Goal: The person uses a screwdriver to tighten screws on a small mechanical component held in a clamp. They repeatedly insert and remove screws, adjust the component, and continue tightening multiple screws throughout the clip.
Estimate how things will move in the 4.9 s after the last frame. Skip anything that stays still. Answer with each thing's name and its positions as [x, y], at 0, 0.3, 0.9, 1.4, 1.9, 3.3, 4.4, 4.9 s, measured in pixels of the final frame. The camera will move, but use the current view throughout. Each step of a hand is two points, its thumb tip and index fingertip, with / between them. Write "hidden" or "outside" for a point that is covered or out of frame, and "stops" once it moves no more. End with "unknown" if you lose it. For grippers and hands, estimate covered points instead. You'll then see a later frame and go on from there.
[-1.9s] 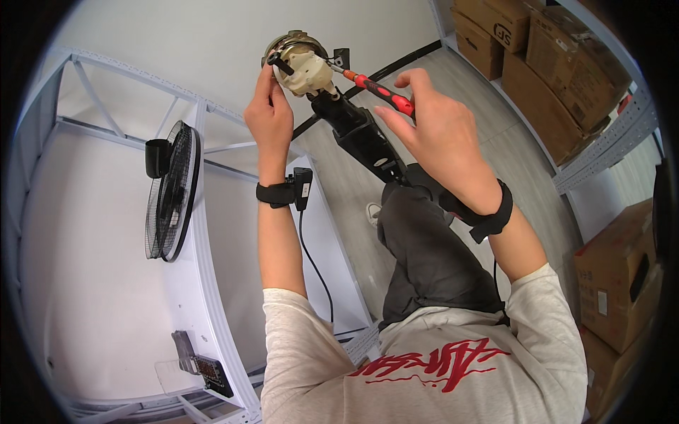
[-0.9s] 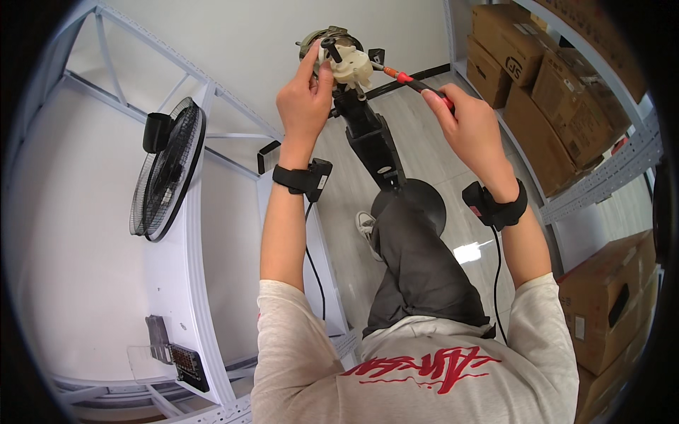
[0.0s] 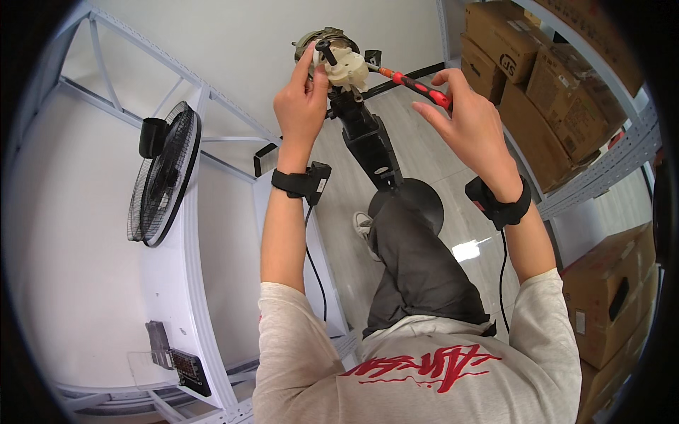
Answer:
red and black screwdriver: [413, 85] [405, 84] [394, 90] [393, 94] [393, 97] [392, 94] [394, 95] [397, 98]
left hand: [321, 69]/[312, 49] [318, 70]/[305, 56] [299, 73]/[290, 62] [296, 73]/[292, 65] [300, 74]/[294, 66] [326, 78]/[298, 61] [333, 81]/[302, 53] [338, 80]/[308, 51]
right hand: [420, 96]/[440, 98] [412, 98]/[437, 98] [398, 112]/[422, 105] [402, 113]/[420, 113] [393, 114]/[418, 114] [399, 117]/[425, 115] [403, 115]/[424, 110] [403, 115]/[428, 117]

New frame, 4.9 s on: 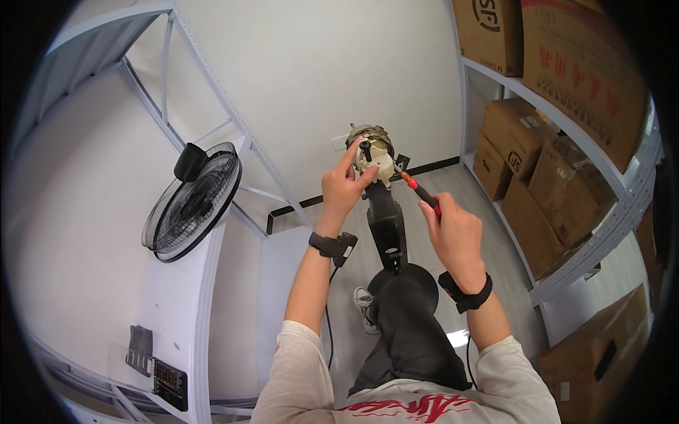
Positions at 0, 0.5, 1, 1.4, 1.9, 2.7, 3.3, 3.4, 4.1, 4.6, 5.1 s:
red and black screwdriver: [420, 192] [422, 191] [423, 189] [422, 213] [357, 260] [364, 268] [374, 260] stops
left hand: [376, 168]/[358, 138] [380, 168]/[361, 139] [380, 166]/[361, 138] [346, 216]/[354, 211] [329, 253]/[334, 245] [333, 253]/[339, 250] [346, 255]/[352, 251] [348, 255]/[354, 250] [343, 254]/[348, 254] [346, 256]/[349, 250] [347, 257]/[348, 250]
right hand: [422, 206]/[440, 210] [427, 202]/[435, 198] [429, 198]/[437, 197] [428, 227]/[433, 219] [364, 264]/[369, 258] [370, 270]/[376, 265] [381, 263]/[386, 258] stops

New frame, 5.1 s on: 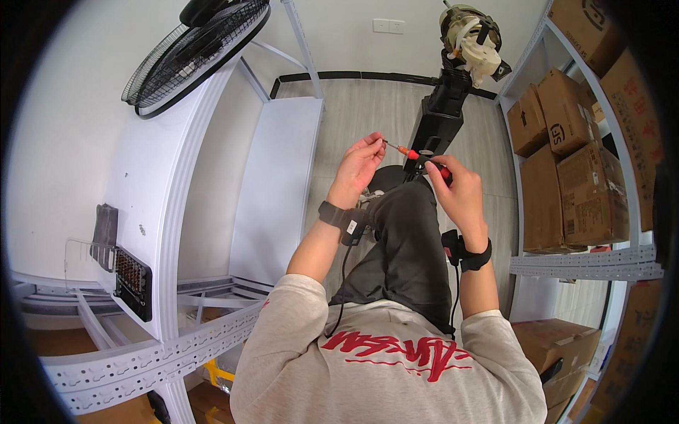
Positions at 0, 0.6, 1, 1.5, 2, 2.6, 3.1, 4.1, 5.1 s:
red and black screwdriver: [421, 159] [424, 158] [434, 163] [521, 137] [533, 95] [534, 92] [528, 89] [533, 91] [525, 89]
small metal screw: [382, 141] [385, 147] [394, 145] [486, 89] [500, 48] [504, 45] [504, 46] hidden hidden
left hand: [376, 141]/[379, 135] [378, 147]/[379, 138] [384, 139]/[389, 136] [400, 86]/[407, 84] [489, 77]/[478, 15] stops
right hand: [429, 166]/[435, 163] [435, 165]/[438, 156] [444, 167]/[447, 168] [528, 155]/[531, 150] [540, 111]/[547, 109] [541, 107]/[549, 107] [529, 104]/[539, 106] [537, 108]/[553, 126] [525, 111]/[548, 120]

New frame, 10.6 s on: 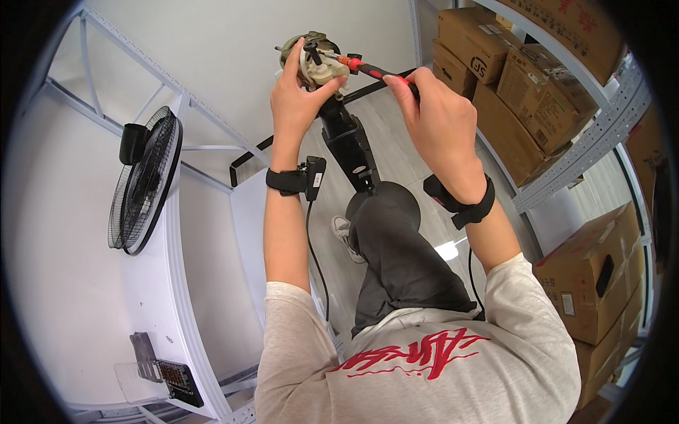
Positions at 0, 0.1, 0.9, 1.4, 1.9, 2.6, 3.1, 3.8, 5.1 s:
red and black screwdriver: [369, 70] [370, 70] [368, 71] [368, 74] [387, 67] [360, 153] [350, 201] [354, 200] [356, 201]
left hand: [342, 79]/[305, 43] [341, 79]/[304, 43] [342, 79]/[303, 43] [340, 80]/[304, 42] [325, 89]/[288, 59] [309, 184]/[311, 176] [314, 199]/[318, 193] [321, 195]/[323, 191] [321, 197]/[322, 190]
right hand: [390, 89]/[413, 84] [393, 89]/[415, 87] [389, 90]/[416, 95] [378, 90]/[399, 86] [406, 87]/[418, 83] [378, 161]/[381, 155] [356, 204]/[361, 198] [364, 202]/[369, 196] [367, 203]/[371, 195]

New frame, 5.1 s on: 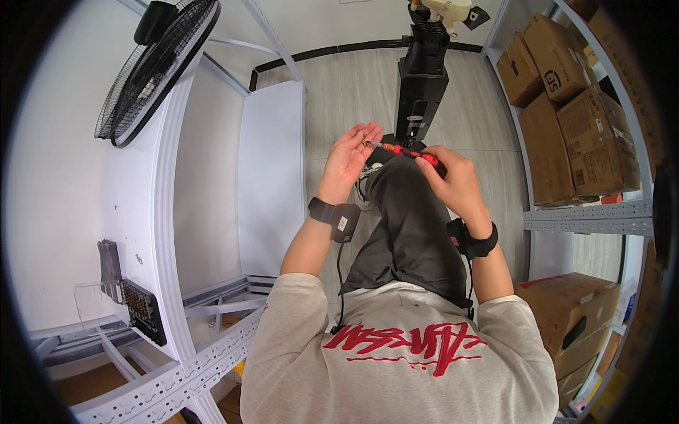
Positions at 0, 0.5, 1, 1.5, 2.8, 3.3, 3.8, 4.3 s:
red and black screwdriver: [408, 154] [410, 155] [417, 152] [428, 149] hidden [434, 149] [458, 140] [529, 138]
small metal screw: hidden hidden [372, 132] [379, 128] [380, 127] [385, 127] [407, 106] [488, 74]
left hand: [361, 131]/[363, 124] [365, 132]/[365, 123] [363, 119]/[363, 114] [371, 116]/[372, 113] [373, 120]/[375, 115] [379, 119]/[382, 116] [391, 94]/[402, 98] [448, 66]/[450, 53]
right hand: [421, 161]/[427, 154] [423, 163]/[429, 156] [430, 164]/[436, 154] [441, 163]/[447, 153] unknown

